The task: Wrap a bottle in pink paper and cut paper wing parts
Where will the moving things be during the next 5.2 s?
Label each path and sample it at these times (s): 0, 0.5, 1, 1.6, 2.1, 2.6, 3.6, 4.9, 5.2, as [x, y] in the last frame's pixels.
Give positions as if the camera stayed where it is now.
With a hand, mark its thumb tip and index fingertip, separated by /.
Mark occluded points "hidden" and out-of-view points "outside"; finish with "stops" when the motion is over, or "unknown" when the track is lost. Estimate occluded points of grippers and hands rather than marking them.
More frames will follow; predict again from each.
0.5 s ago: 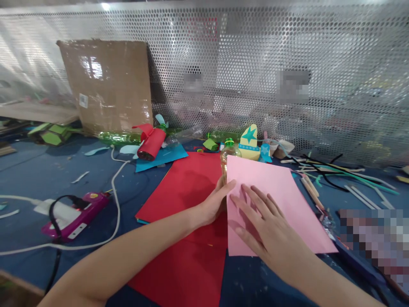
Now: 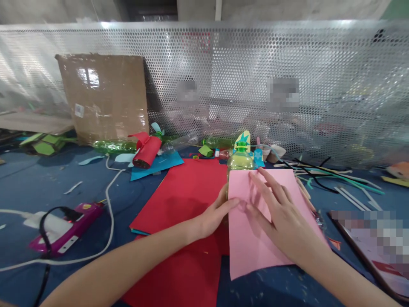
pink paper sheet: [268, 218] [267, 211] [267, 219] [279, 240] [226, 180] [226, 183] [251, 180] [270, 214] [266, 211]
green plastic bottle: [239, 189] [239, 190] [253, 194] [266, 202] [273, 197] [276, 194] [286, 178] [274, 200] [270, 199]
left hand: [239, 198]/[238, 179] [246, 206]/[238, 172] [253, 224]/[248, 177] [258, 245]/[263, 188] [260, 234]/[257, 186] [267, 226]/[254, 183] [230, 176]/[226, 166] [284, 280]/[290, 220] [285, 280]/[291, 221]
right hand: [248, 204]/[249, 172] [252, 211]/[266, 176] [257, 216]/[277, 179] [272, 235]/[296, 193] [269, 231]/[262, 197] [265, 213]/[262, 209] [292, 172]/[280, 169] [268, 206]/[267, 214] [282, 197]/[255, 204]

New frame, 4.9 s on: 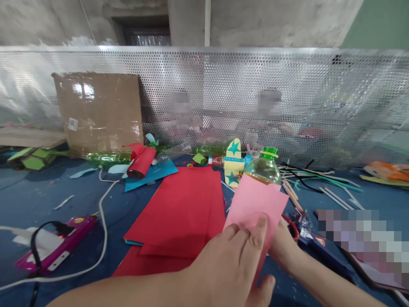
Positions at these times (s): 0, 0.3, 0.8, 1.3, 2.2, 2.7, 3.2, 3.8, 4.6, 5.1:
pink paper sheet: [254, 213] [252, 212] [241, 242] [239, 240] [233, 233] [233, 231] [237, 232] [242, 239] [245, 239] [242, 242]
green plastic bottle: [257, 200] [255, 201] [247, 208] [243, 206] [228, 198] [226, 201] [230, 204] [237, 210] [241, 209] [242, 213]
left hand: [268, 273]/[268, 216] [269, 273]/[270, 218] [252, 216]/[247, 187] [256, 219]/[250, 191] [239, 201]/[241, 194] [238, 204]/[238, 193] [247, 228]/[244, 208] [251, 227]/[252, 210] [253, 224]/[254, 203] [267, 235]/[256, 209]
right hand: [252, 206]/[253, 214] [265, 198]/[244, 207] [256, 203]/[232, 206] [253, 211]/[263, 189] [256, 196]/[253, 191] [246, 220]/[242, 187] [246, 220]/[241, 184] [250, 212]/[246, 176] [251, 213]/[235, 179] [241, 222]/[241, 177]

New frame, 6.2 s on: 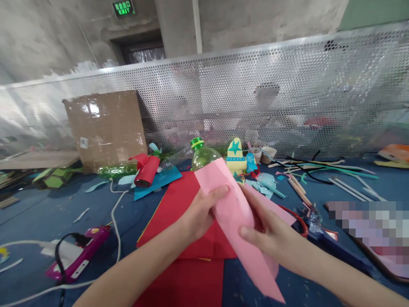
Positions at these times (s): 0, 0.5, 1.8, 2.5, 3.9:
pink paper sheet: [236, 222] [231, 211] [232, 210] [246, 192] [214, 184]
green plastic bottle: [222, 193] [220, 191] [220, 190] [233, 185] [202, 194]
left hand: [230, 187]/[233, 187] [217, 179]/[222, 178] [217, 179]/[219, 177] [221, 182]/[189, 149] [215, 198]/[219, 180]
right hand: [237, 226]/[233, 182] [232, 214]/[229, 189] [231, 216]/[228, 200] [252, 204]/[251, 185] [281, 205]/[285, 212]

